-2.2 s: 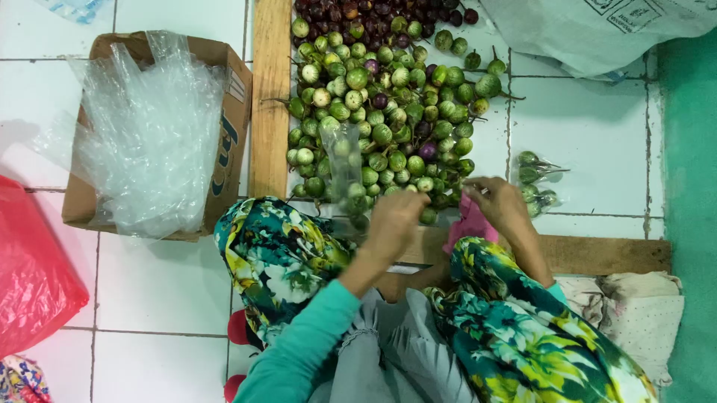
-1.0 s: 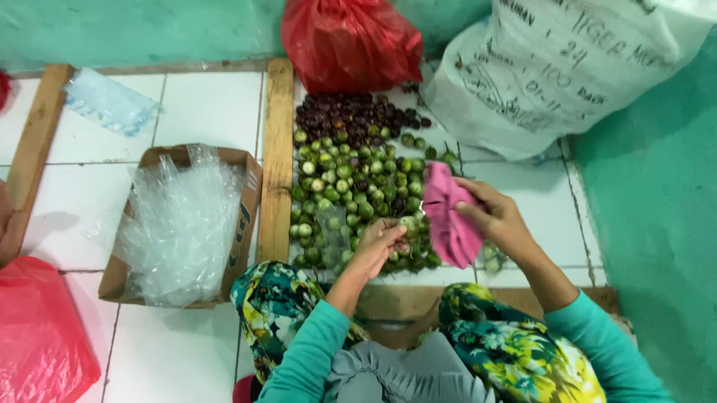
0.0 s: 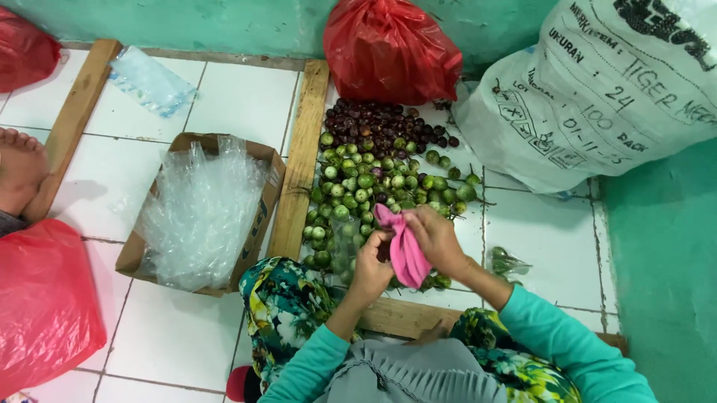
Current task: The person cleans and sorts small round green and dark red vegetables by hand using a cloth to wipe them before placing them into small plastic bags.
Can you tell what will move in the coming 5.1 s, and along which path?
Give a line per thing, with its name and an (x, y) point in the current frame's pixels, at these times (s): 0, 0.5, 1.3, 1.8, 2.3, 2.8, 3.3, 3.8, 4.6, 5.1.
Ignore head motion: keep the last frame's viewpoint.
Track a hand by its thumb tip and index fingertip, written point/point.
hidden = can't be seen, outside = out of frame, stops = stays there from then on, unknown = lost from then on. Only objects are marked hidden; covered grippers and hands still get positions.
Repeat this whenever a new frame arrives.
pink cloth: (404, 247) (405, 249) (443, 230) (409, 267) (434, 231) (438, 229) (419, 245) (401, 251) (430, 291) (430, 291)
small round green eggplant: hidden hidden (396, 224) (401, 234) (405, 242) (409, 247) hidden hidden (392, 253) (386, 210)
left hand: (406, 254)/(400, 236) (410, 249)/(404, 235) (405, 234)/(396, 207) (399, 248)/(406, 243) (396, 232)/(415, 236) (402, 236)/(426, 248) (406, 235)/(426, 243) (401, 237)/(414, 240) (382, 245)/(386, 250) (344, 218)/(349, 203)
right hand: (408, 218)/(407, 220) (409, 236)/(410, 225) (457, 209)/(448, 206) (400, 252)/(409, 243) (441, 230)/(450, 193) (438, 221)/(446, 191) (414, 244)/(418, 208) (416, 254)/(405, 230) (401, 249)/(396, 239) (397, 199)/(397, 200)

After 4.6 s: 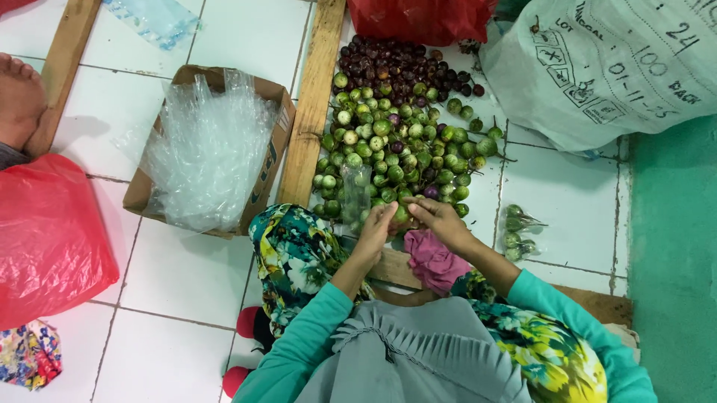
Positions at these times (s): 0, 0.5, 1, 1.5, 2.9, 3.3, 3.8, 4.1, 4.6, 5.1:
small clear plastic bag: (356, 197) (359, 198) (350, 211) (352, 213) (379, 168) (378, 175) (391, 175) (386, 194) (382, 194) (390, 221)
small round green eggplant: (400, 213) (399, 166) (366, 166) hidden (382, 181) (377, 189) hidden hidden hidden hidden
left hand: (390, 205)/(393, 210) (350, 174)/(356, 158) (366, 189)/(363, 186) (369, 196)/(366, 190) (399, 219)/(397, 195) (402, 220)/(400, 198) (383, 203)/(373, 176) (395, 212)/(377, 187) (391, 203)/(391, 194) (406, 226)/(420, 221)
right hand: (411, 209)/(406, 199) (412, 155)/(411, 156) (368, 158)/(373, 157) (370, 184)/(372, 179) (435, 140)/(427, 136) (426, 147)/(422, 138) (429, 149)/(426, 142) (420, 160)/(414, 151) (406, 176)/(405, 168) (405, 197)/(397, 187)

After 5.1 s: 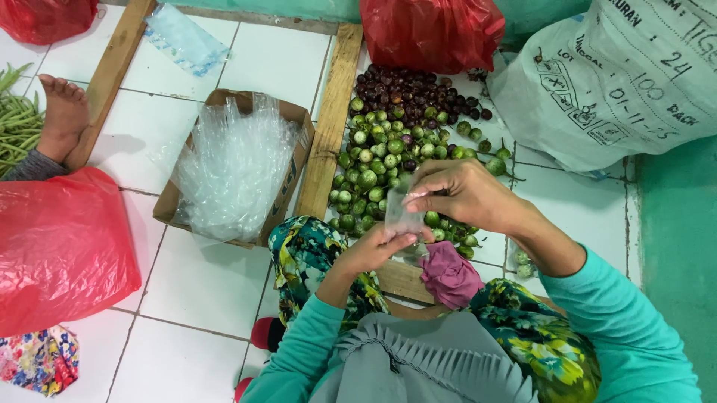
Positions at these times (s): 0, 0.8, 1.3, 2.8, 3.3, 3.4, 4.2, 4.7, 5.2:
small clear plastic bag: (404, 219) (403, 235) (404, 240) (373, 253) (358, 268) (358, 269) (385, 237) (387, 226) (389, 229)
left hand: (417, 240)/(430, 235) (416, 243)/(424, 248) (422, 253)/(425, 259) (392, 240)/(381, 257) (391, 237)/(382, 252) (387, 240)/(378, 254) (396, 232)/(398, 199) (386, 212)/(387, 193) (385, 211)/(379, 210)
right hand: (415, 210)/(408, 201) (427, 179)/(422, 173) (406, 213)/(396, 208) (416, 210)/(401, 200) (405, 232)/(370, 215) (409, 242)/(374, 222) (391, 217)/(392, 217) (394, 208)/(392, 214) (392, 218)/(387, 213)

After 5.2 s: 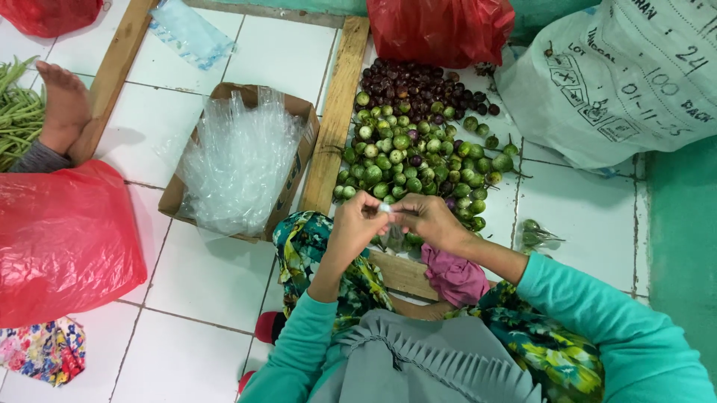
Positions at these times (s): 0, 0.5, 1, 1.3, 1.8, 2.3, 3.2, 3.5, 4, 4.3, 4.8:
small clear plastic bag: (390, 228) (388, 228) (392, 225) (386, 224) (394, 228) (443, 194) (520, 250) (531, 239) stops
left hand: (387, 210)/(380, 209) (382, 220)/(376, 217) (376, 212)/(374, 212) (373, 211)/(376, 207) (379, 216)/(383, 210) (443, 207)/(446, 172) (518, 252)/(529, 230) (482, 234)/(486, 212) (313, 188)/(316, 180) (263, 194)/(247, 177) (257, 194)/(246, 178)
right hand: (393, 218)/(389, 212) (390, 218)/(388, 211) (388, 221)/(376, 190) (391, 219)/(373, 188) (389, 214)/(389, 203) (452, 173)/(454, 166) (538, 243)/(529, 235) (496, 214)/(490, 204) (336, 186)/(319, 177) (297, 182)/(279, 172) (266, 171)/(264, 169)

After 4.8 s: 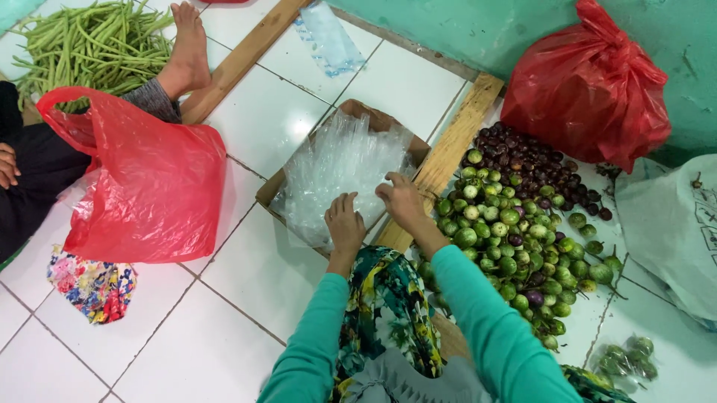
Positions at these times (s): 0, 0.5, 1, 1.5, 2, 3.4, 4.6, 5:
pink cloth: (524, 372) (524, 372) (518, 366) (508, 362) (596, 377) (635, 379) (573, 391) outside
small clear plastic bag: hidden (447, 263) (451, 329) stops
small round green eggplant: hidden hidden hidden hidden (508, 211) (551, 311) (514, 358) (510, 342)
left hand: (359, 214)/(356, 196) (398, 213)/(402, 199) (461, 241)/(463, 226) (496, 231)/(493, 210) (511, 219)/(509, 201) (557, 324)/(544, 293) (510, 374)/(525, 330) (483, 332)/(485, 294)
right hand: (380, 197)/(379, 193) (485, 309)/(473, 299) (523, 359)/(518, 340) (507, 387)/(510, 364) (596, 376)/(589, 367) (632, 343)/(617, 329) (552, 365)/(567, 357) (534, 338)/(517, 331)

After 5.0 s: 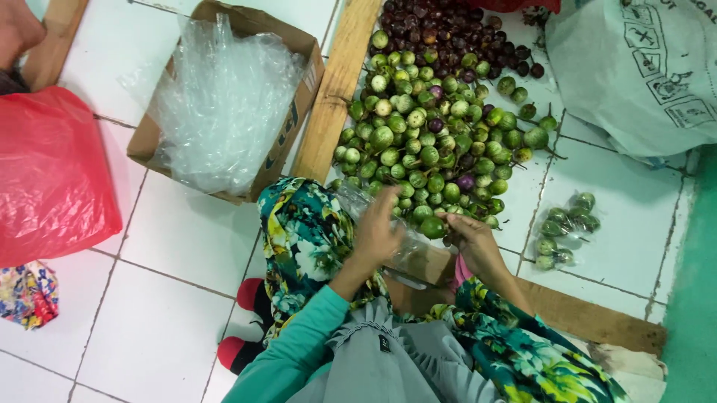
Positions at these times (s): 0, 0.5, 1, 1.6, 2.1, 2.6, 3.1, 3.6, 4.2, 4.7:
pink cloth: (462, 272) (462, 272) (462, 272) (462, 272) (462, 272) (462, 272) (474, 255) (477, 256) (444, 205) (457, 219)
small clear plastic bag: (361, 208) (382, 215) (412, 208) (399, 246) (406, 244) (401, 228) (362, 172) stops
small round green eggplant: (432, 227) (444, 216) (443, 182) (419, 195) hidden hidden hidden hidden hidden hidden
small round green eggplant: hidden hidden hidden hidden hidden hidden hidden (415, 175) (424, 194) (434, 214)
left hand: (402, 225)/(397, 187) (352, 189)/(348, 190) (399, 200)/(402, 191) (405, 230)/(413, 222) (410, 236)/(417, 226) (397, 232)/(404, 223) (413, 184)/(419, 174) (420, 180)/(413, 166) (436, 204)/(444, 203) (446, 224)/(436, 189)
right hand: (453, 217)/(439, 215) (467, 208)/(456, 206) (476, 160)/(465, 167) (437, 178)/(437, 176) (425, 218)/(424, 209) (439, 211)/(435, 197) (469, 247)/(471, 235) (479, 252)/(476, 248) (451, 207)/(452, 196) (462, 211)/(457, 206)

